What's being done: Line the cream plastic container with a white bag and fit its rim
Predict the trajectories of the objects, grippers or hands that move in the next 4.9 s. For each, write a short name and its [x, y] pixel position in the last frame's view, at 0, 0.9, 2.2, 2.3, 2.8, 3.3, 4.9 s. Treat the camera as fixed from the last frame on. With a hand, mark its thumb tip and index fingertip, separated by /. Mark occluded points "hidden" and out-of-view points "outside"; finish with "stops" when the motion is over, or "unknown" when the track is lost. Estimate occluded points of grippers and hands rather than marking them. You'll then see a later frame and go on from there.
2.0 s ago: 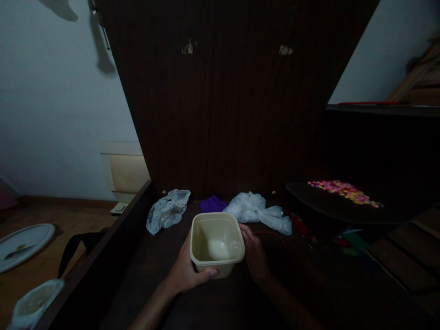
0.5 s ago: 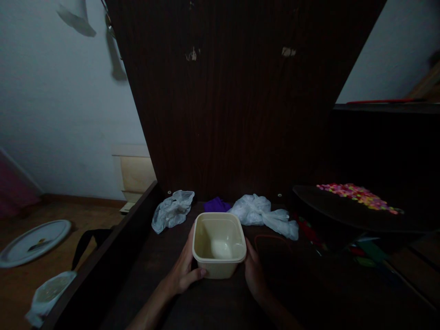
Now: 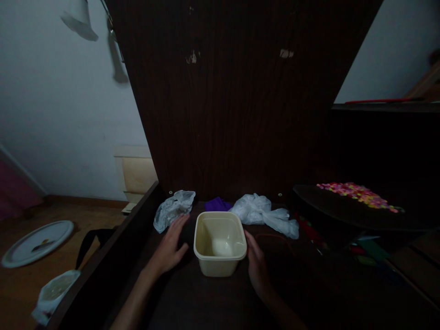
white plastic bag: [174, 208] [179, 211] [177, 202] [179, 201] [192, 204] [222, 200] [214, 254]
left hand: [189, 242]/[189, 217] [176, 229]/[169, 239] [173, 167]/[171, 172] [179, 164]/[178, 167] [173, 171]/[185, 163] [191, 195]/[193, 192] [248, 325]/[253, 304]
right hand: [246, 239]/[238, 228] [244, 242]/[238, 232] [213, 197]/[211, 181] [203, 201]/[199, 173] [206, 176]/[205, 177] [230, 179]/[233, 182] [220, 257]/[221, 253]

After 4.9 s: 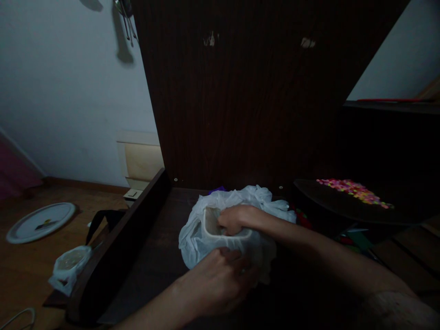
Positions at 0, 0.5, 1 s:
white plastic bag: [221, 235] [218, 236] [208, 227]
left hand: [252, 291]/[257, 276] [200, 211]/[199, 205] [185, 184]/[186, 188]

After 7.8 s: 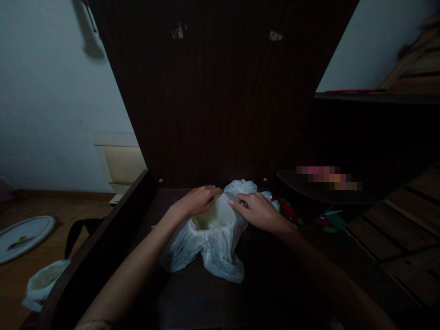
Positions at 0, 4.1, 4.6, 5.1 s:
white plastic bag: [208, 236] [209, 237] [209, 237] [219, 235]
left hand: [213, 198]/[224, 195] [216, 229]/[214, 227] unknown
right hand: [229, 204]/[239, 214] [225, 215]/[217, 209] [227, 214]/[218, 209] [273, 201]/[264, 201]

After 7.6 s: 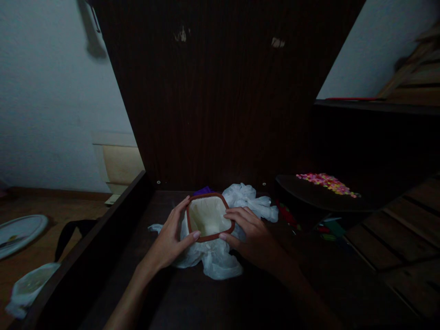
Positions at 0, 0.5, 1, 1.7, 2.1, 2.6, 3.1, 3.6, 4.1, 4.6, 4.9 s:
white plastic bag: [210, 240] [210, 240] [210, 240] [210, 240] [211, 240] [212, 239] [212, 238] [212, 237] [212, 240] [211, 248] [210, 253]
left hand: [199, 230]/[190, 199] [190, 222]/[182, 197] [194, 221]/[186, 207] [203, 236]/[192, 198] [206, 234]/[191, 199] [207, 233]/[190, 200] [205, 233]/[191, 200] [202, 230]/[189, 201] [187, 216]/[185, 199] [207, 214]/[207, 210] [218, 238]/[214, 236]
right hand: [223, 234]/[222, 220] [231, 221]/[226, 219] [225, 194]/[219, 192] [203, 191]/[196, 189] [221, 212]/[212, 188] [229, 226]/[216, 193] [229, 229]/[215, 193] [231, 233]/[215, 194] [225, 231]/[222, 201] [224, 230]/[226, 215] [224, 229]/[228, 213]

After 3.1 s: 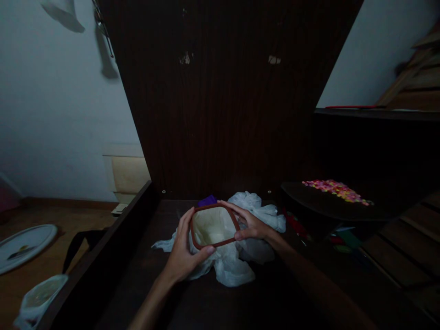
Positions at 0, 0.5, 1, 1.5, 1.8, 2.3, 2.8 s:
white plastic bag: [218, 250] [218, 249] [218, 252] [217, 261] [216, 265] [212, 266] [204, 250]
left hand: [211, 245]/[196, 210] [208, 241]/[194, 211] [192, 226]/[189, 209] [213, 225]/[212, 220] [224, 250]/[220, 247] [210, 258]/[224, 237] [165, 260]/[175, 229]
right hand: [235, 240]/[220, 203] [237, 245]/[220, 204] [231, 242]/[227, 211] [230, 241]/[231, 225] [230, 240]/[234, 223] [230, 241]/[236, 247] [235, 240]/[241, 246]

